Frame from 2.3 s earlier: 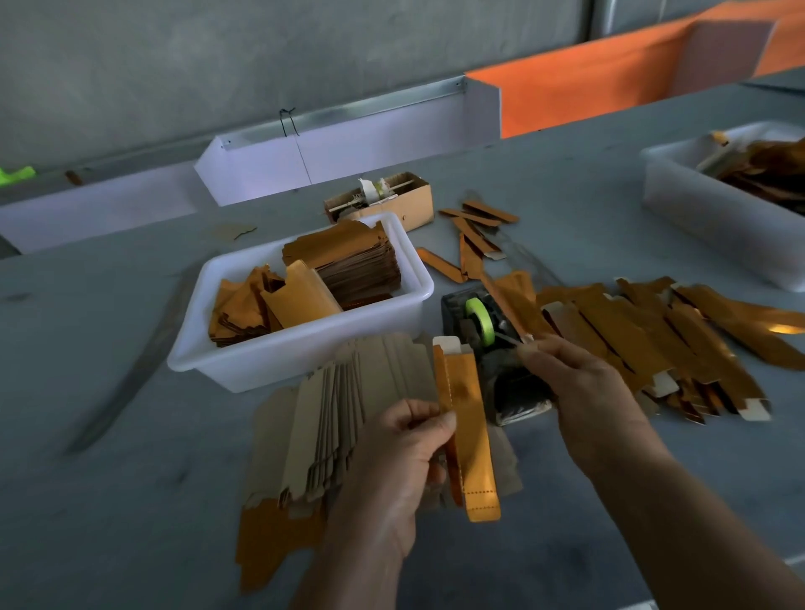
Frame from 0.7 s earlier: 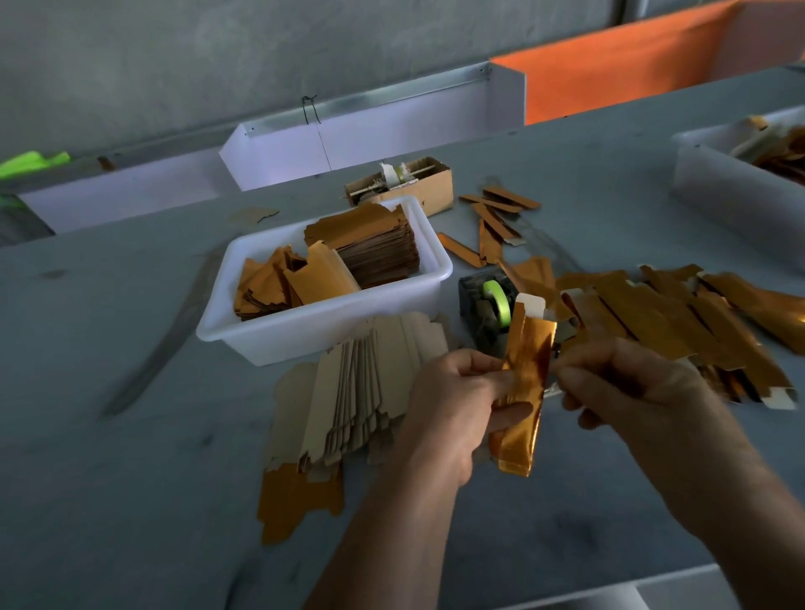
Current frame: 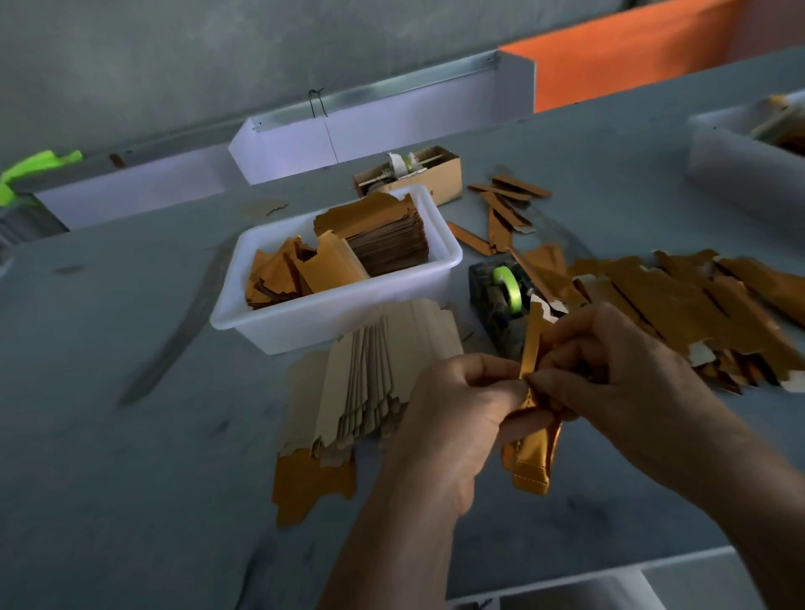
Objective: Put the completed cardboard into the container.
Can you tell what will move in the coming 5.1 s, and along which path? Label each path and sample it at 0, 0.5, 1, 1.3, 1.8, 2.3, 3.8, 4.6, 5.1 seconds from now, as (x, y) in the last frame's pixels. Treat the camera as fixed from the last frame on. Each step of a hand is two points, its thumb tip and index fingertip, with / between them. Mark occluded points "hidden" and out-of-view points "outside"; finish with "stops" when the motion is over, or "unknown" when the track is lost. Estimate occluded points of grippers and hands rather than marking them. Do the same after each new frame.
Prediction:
gold foil cardboard sleeve: (535, 402) (518, 394) (515, 382) (601, 290) (626, 313) (622, 325) stops
gold foil cardboard sleeve: hidden hidden hidden hidden (343, 365) (378, 339) (489, 359) (525, 388) (533, 373)
left hand: (530, 383)/(540, 378) (503, 372)/(518, 380) (499, 365)/(503, 329) (382, 349)/(352, 331) (330, 371)/(335, 387) (412, 349)/(394, 369) (490, 351)/(483, 351) (524, 373)/(540, 389) (518, 367)/(510, 331)
right hand: (526, 374)/(540, 343) (506, 364)/(522, 341) (494, 358)/(493, 357) (608, 286)/(601, 276) (626, 297)/(629, 285) (447, 338)/(439, 339) (516, 368)/(525, 368) (533, 378)/(531, 366) (524, 371)/(514, 350)

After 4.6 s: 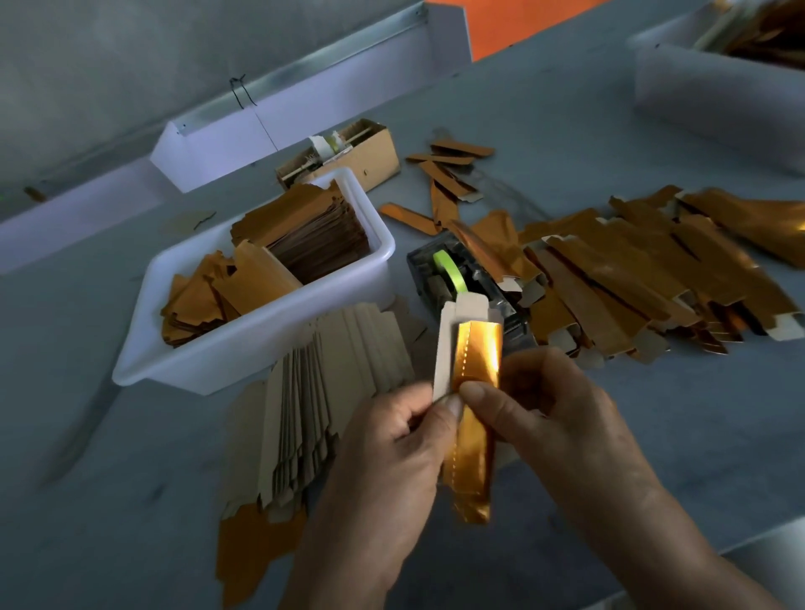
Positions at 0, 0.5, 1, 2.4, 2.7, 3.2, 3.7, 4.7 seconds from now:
gold foil cardboard sleeve: (472, 405) (481, 383) (502, 360) (450, 352) (455, 345) (485, 336) (483, 333) (486, 368)
left hand: (468, 387)/(491, 402) (461, 380)/(447, 335) (483, 394)/(480, 379) (439, 348)/(443, 344) (445, 345)/(446, 339) (473, 327)/(474, 319) (480, 323)/(480, 320) (485, 352)/(490, 346)
right hand: (473, 400)/(481, 371) (470, 383)/(457, 356) (466, 363)/(469, 389) (489, 299)/(490, 313) (500, 332)/(503, 349) (502, 335)/(507, 346) (531, 328)/(527, 334) (479, 350)/(490, 299)

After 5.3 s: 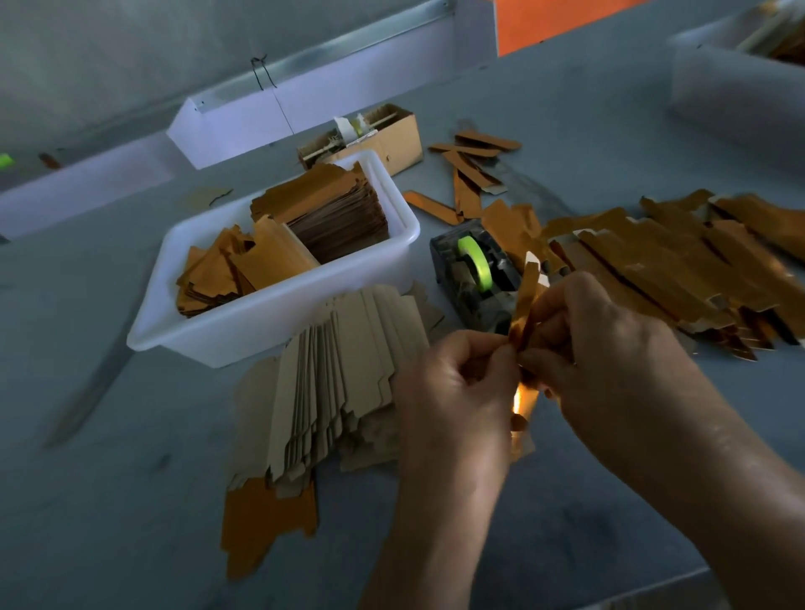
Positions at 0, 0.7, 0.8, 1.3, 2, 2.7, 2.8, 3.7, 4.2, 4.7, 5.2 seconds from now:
gold foil cardboard sleeve: (525, 352) (537, 300) (570, 268) (581, 278) (609, 295) stops
gold foil cardboard sleeve: hidden hidden hidden (302, 353) (459, 345) (457, 358) (452, 358) (502, 395) (510, 347) (458, 356) (474, 341)
left hand: (512, 341)/(535, 354) (418, 312)/(403, 293) (334, 347)/(304, 336) (291, 379)/(306, 376) (481, 358)/(458, 330) (465, 362)/(451, 347) (470, 360)/(464, 363) (488, 372)/(485, 347) (502, 456)/(488, 393) (445, 350)/(456, 355) (460, 333)/(466, 340)
right hand: (510, 339)/(526, 311) (531, 278)/(537, 259) (573, 260)/(559, 250) (604, 279)/(606, 247) (485, 358)/(475, 355) (476, 370)/(486, 368) (470, 360)/(478, 359) (490, 371)/(478, 357) (476, 352)/(480, 367) (564, 278)/(555, 288) (499, 303)/(502, 311)

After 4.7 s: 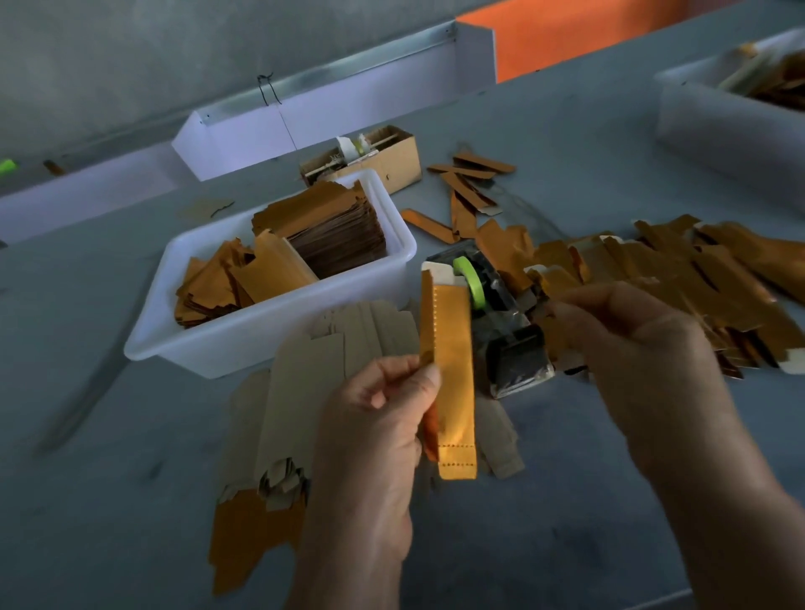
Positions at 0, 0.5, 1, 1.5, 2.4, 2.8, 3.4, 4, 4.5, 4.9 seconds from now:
gold foil cardboard sleeve: (450, 374) (466, 358) (467, 360) (495, 337) (508, 344) (508, 364) (511, 374) (512, 354) (562, 291) (592, 296)
left hand: (437, 367)/(448, 372) (453, 351)/(459, 358) (456, 353)/(462, 357) (483, 331)/(486, 335) (502, 346)/(506, 346) (512, 361)/(515, 359) (500, 361)/(519, 376) (490, 351)/(503, 355) (366, 335)/(357, 307) (312, 394)/(311, 416)
right hand: (552, 301)/(544, 310) (491, 323)/(494, 330) (502, 307)/(504, 311) (512, 345)/(515, 357) (550, 368)/(514, 357) (506, 366)/(518, 324) (495, 373)/(521, 347) (504, 382)/(501, 354) (554, 265)/(567, 229) (611, 277)/(628, 253)

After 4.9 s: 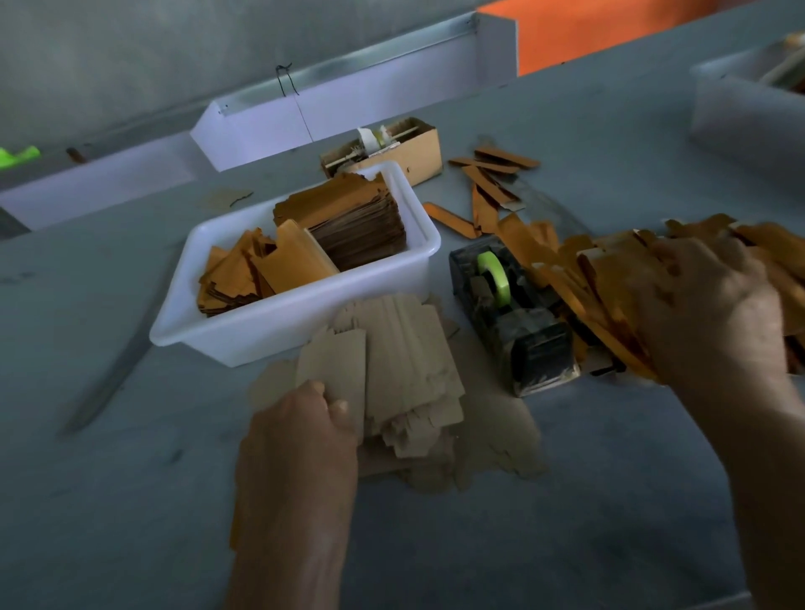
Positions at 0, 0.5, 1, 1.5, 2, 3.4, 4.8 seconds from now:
gold foil cardboard sleeve: (623, 296) (631, 301) (644, 310) (644, 310) (644, 310) (644, 310) hidden
gold foil cardboard sleeve: (332, 384) (337, 386) (474, 341) (490, 387) (493, 394) (528, 359) (494, 376)
left hand: (334, 385)/(333, 407) (382, 381)/(356, 432) (496, 441)/(471, 384) (508, 382)/(473, 355) (511, 383)/(491, 367) (501, 478)/(497, 403) (481, 360)/(489, 364)
right hand: (644, 277)/(662, 251) (561, 306)/(556, 286) (479, 347)/(451, 363) (526, 409)/(488, 388) (530, 407)/(524, 377) (500, 373)/(500, 367) (523, 317)/(525, 326)

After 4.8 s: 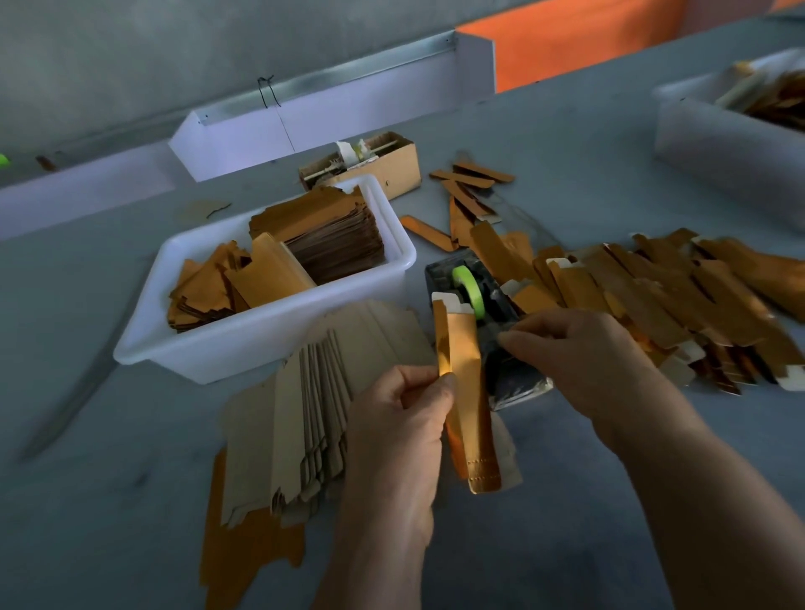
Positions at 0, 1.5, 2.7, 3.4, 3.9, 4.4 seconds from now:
gold foil cardboard sleeve: (465, 392) (508, 360) (511, 356) (518, 365) (513, 391) (508, 390)
left hand: (453, 376)/(462, 380) (495, 338)/(498, 345) (499, 333)/(504, 342) (513, 343)/(514, 350) (517, 377)/(524, 372) (505, 376)/(520, 382)
right hand: (496, 331)/(498, 341) (522, 358)/(520, 365) (532, 367)/(517, 373) (534, 406)/(528, 409) (517, 388)/(521, 392) (504, 389)/(514, 395)

